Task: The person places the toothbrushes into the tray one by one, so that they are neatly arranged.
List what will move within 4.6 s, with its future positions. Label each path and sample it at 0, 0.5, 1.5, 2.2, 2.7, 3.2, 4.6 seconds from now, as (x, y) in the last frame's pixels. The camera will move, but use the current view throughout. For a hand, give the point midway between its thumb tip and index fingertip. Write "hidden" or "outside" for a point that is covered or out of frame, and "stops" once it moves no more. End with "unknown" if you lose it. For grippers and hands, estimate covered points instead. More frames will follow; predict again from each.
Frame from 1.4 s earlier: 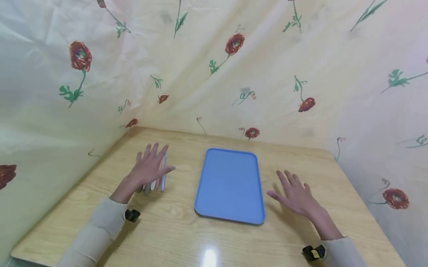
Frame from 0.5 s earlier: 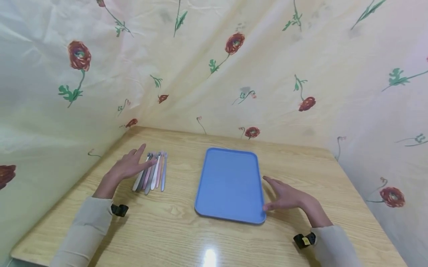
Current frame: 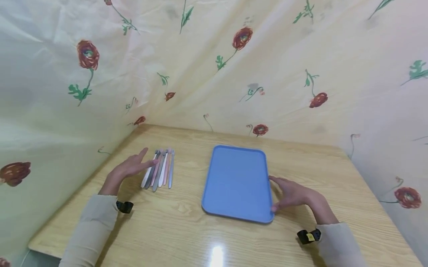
white toothbrush: (149, 171) (149, 171) (148, 172) (144, 172) (142, 171) (142, 172) (156, 163)
left hand: (158, 154) (157, 158) (156, 163) (154, 163) (153, 165) (152, 164) (166, 155)

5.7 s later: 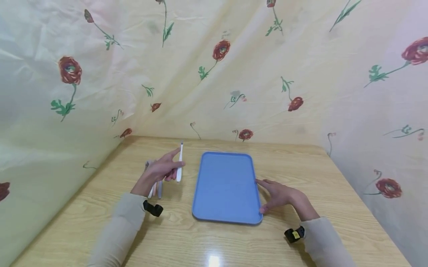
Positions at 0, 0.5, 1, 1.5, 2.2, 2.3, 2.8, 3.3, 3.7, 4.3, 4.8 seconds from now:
white toothbrush: (180, 164) (200, 165) (220, 170) (235, 174) (249, 181) (249, 181) (251, 183) (251, 186) stops
left hand: (190, 155) (210, 156) (231, 161) (247, 166) (257, 174) (257, 174) (263, 182) (262, 184) (262, 183) (254, 170) (236, 162)

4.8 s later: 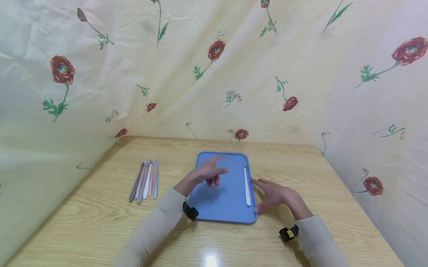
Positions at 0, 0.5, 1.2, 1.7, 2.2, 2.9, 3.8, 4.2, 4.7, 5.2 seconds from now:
left hand: (232, 161) (202, 154) (160, 154) (147, 157) (144, 165) (147, 171) stops

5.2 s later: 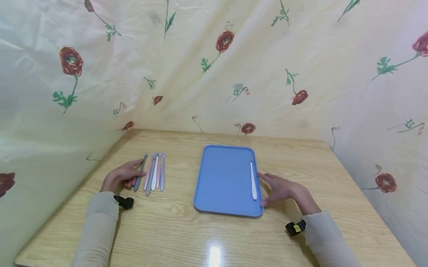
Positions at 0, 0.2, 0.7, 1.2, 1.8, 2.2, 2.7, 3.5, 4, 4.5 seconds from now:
dark gray toothbrush: (140, 174) (140, 173) (139, 171) (142, 165) (160, 158) (173, 161) (187, 162) (215, 164) (228, 169) (241, 172)
left hand: (151, 166) (151, 166) (149, 164) (152, 157) (170, 151) (183, 153) (197, 153) (225, 156) (238, 161) (252, 164)

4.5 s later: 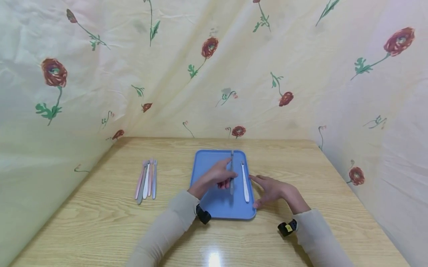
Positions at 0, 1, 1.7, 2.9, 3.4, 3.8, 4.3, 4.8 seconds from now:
dark gray toothbrush: (232, 174) (240, 183) stops
left hand: (242, 166) (248, 176) (245, 174) (247, 169) (240, 164) (230, 160) (213, 156) (195, 154)

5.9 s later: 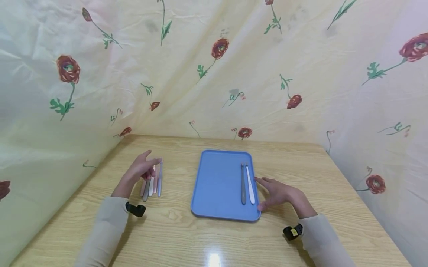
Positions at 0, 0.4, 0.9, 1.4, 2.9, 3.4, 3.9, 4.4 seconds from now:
pink toothbrush: (142, 188) (142, 188) (142, 188) (144, 180) (138, 177) (139, 175) (139, 171) (146, 163)
left hand: (161, 155) (152, 162) (153, 169) (155, 172) (152, 171) (149, 170) (150, 165) (158, 158)

